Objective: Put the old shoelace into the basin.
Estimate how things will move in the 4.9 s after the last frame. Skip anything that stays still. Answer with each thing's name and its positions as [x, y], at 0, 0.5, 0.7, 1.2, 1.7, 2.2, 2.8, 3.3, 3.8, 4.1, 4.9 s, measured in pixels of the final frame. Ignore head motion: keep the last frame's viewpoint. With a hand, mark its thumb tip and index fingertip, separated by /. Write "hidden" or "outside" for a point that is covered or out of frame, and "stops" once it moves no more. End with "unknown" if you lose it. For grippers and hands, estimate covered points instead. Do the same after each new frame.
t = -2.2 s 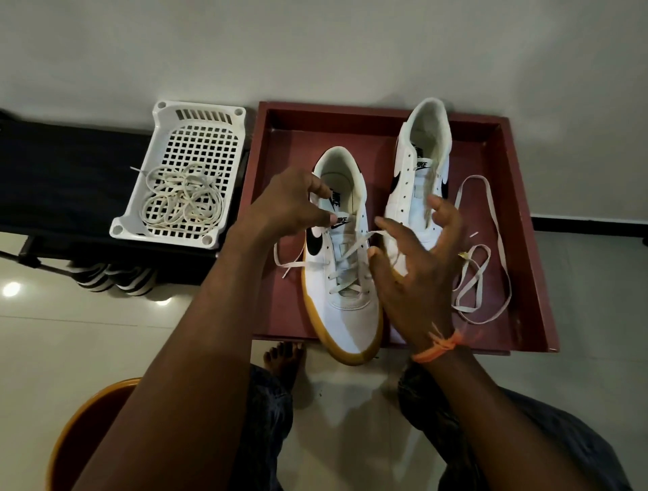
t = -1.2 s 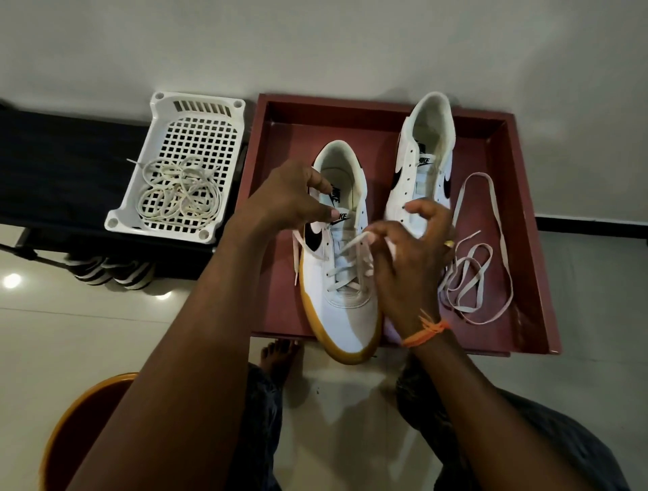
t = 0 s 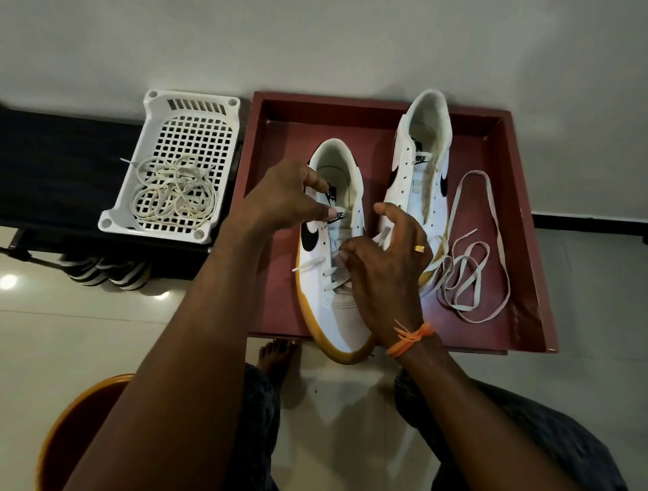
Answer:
flat white shoelace: [335, 267] [333, 267] [335, 268] [366, 268] [373, 267] [347, 270] [362, 269] [358, 267] [363, 269] [358, 269] [344, 259]
left hand: [338, 214]/[327, 188] [319, 221]/[327, 188] [316, 222]/[327, 191] [322, 222]/[331, 189] [346, 245]/[347, 244] [321, 266]/[317, 286] [355, 257]/[344, 272] [311, 240]/[299, 245] [339, 252]/[340, 242] [325, 231]/[324, 240] [296, 195]/[312, 197]
right hand: [348, 247]/[349, 249] [348, 252]/[343, 243] [344, 253]/[347, 257] [390, 226]/[392, 229] [410, 204]/[406, 188] [372, 240]/[351, 234] [365, 263]/[386, 279] [347, 303]/[375, 286] [351, 302]/[369, 281] stops

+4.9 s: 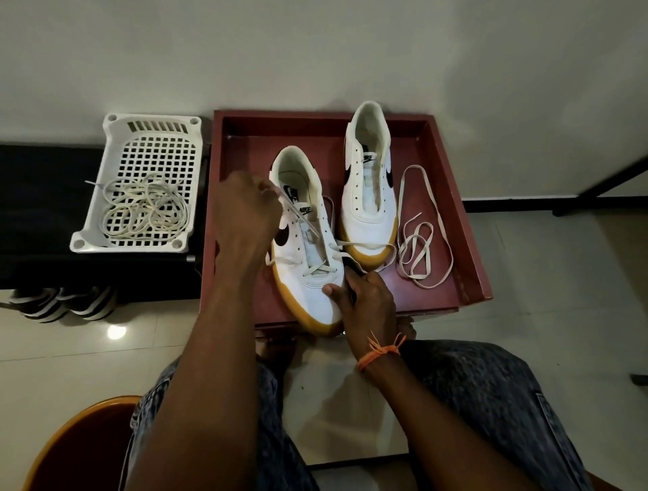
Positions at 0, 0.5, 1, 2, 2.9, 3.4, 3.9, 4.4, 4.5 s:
flat white shoelace: [316, 245] [329, 255] [327, 251] [329, 260] [337, 257] [332, 257] [308, 256] [321, 258] [312, 256]
left hand: [269, 194]/[283, 195] [318, 236]/[315, 237] [302, 207]/[287, 221] [315, 246]/[297, 249] [319, 258]/[311, 275] [324, 258]/[314, 252] [259, 256]/[252, 242] [302, 245]/[306, 224] [270, 235]/[280, 224]
right hand: [325, 282]/[338, 264] [327, 281]/[339, 260] [326, 282]/[339, 260] [326, 281]/[338, 262] [324, 280]/[335, 287] [325, 277]/[335, 279] [324, 280]/[337, 288] [323, 279]/[334, 283] [323, 280]/[337, 290]

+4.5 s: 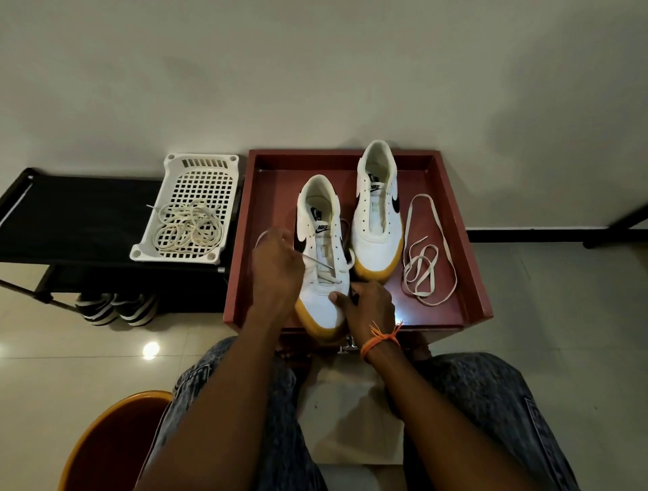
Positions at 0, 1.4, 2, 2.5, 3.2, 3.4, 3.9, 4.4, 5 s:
flat white shoelace: [320, 267] [322, 271] [272, 265] [268, 258] [272, 267] [268, 264] [261, 263] [255, 262] [284, 280]
left hand: [285, 248]/[294, 239] [300, 263]/[302, 262] [327, 261]/[328, 262] [320, 268]/[323, 273] [320, 262]/[326, 248] [315, 265]/[326, 266] unknown
right hand: [330, 291]/[343, 301] [331, 290]/[340, 293] stops

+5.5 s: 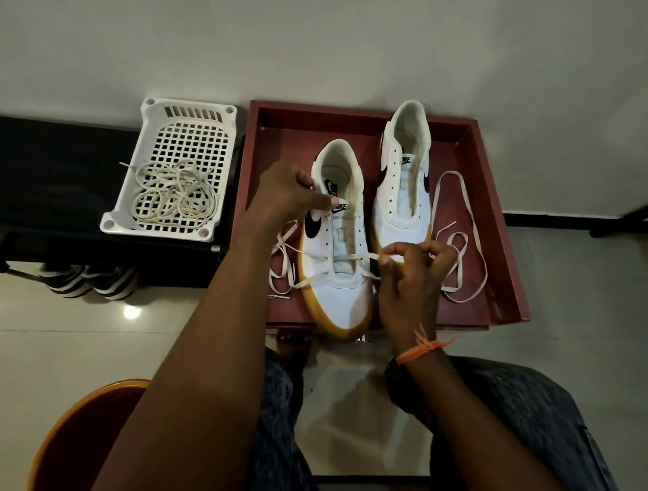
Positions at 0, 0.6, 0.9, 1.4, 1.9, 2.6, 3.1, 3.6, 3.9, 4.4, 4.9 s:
flat white shoelace: [309, 265] [301, 268] [312, 264] [297, 267] [298, 267] [299, 271] [301, 273] [299, 278] [309, 282] [308, 281] [314, 279]
left hand: [338, 204]/[314, 196] [341, 204]/[319, 200] [339, 203]/[316, 200] [340, 204]/[319, 200] [340, 203]/[320, 198] [340, 203]/[320, 197] [340, 203]/[320, 197] [337, 202]/[320, 196] [343, 232]/[330, 212] [335, 234]/[328, 213] [334, 230]/[325, 210]
right hand: [387, 252]/[389, 248] [352, 261]/[349, 258] [379, 250]/[375, 249] [356, 257]/[351, 255] [344, 258]/[341, 260] [345, 246]/[347, 258] [344, 263]/[338, 260] [357, 259]/[353, 247] [343, 258]/[344, 261] [355, 258]/[354, 263] [391, 245]/[385, 249]

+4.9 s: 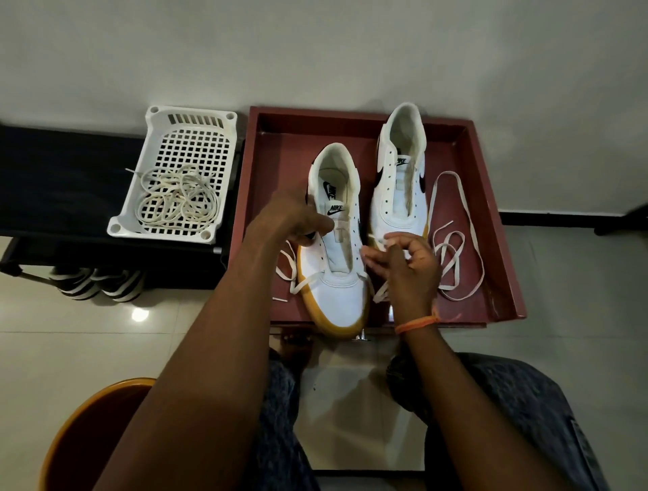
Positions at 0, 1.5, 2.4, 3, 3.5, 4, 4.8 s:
flat white shoelace: [312, 278] [362, 277] [345, 268] [345, 264] [286, 267] [281, 263] [277, 262]
left hand: [331, 230]/[322, 211] [343, 269]/[341, 273] [288, 251]/[282, 243] [306, 257]/[324, 230] [337, 269]/[350, 231] [338, 263]/[348, 235] [343, 263]/[350, 247]
right hand: [387, 244]/[380, 248] [355, 306]/[361, 292] [354, 304]/[362, 296] [353, 301]/[363, 292] [360, 292]/[366, 281] [355, 303]/[357, 299] [356, 303]/[358, 293]

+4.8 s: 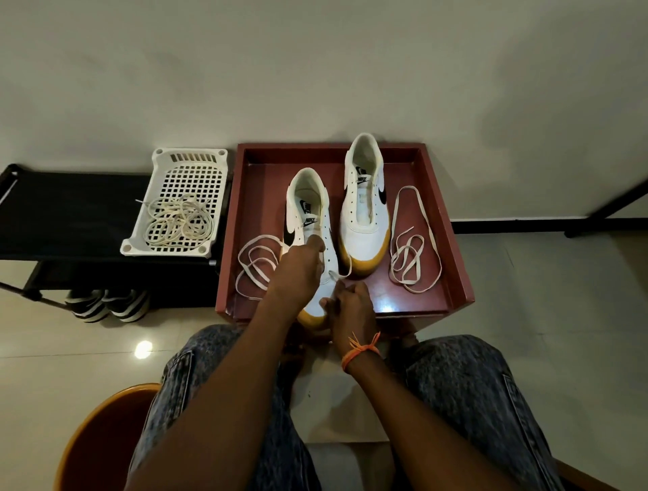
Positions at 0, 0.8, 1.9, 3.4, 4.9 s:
flat white shoelace: [259, 265] [253, 263] [252, 261] [272, 284] [304, 272]
left hand: [315, 263]/[320, 250] [306, 262]/[306, 255] [296, 261]/[297, 275] [294, 264]/[293, 255] [286, 278]/[283, 268]
right hand: [329, 298]/[332, 290] [331, 295]/[332, 290] [335, 302]/[333, 265] [314, 262]/[317, 265] [339, 283]/[343, 277]

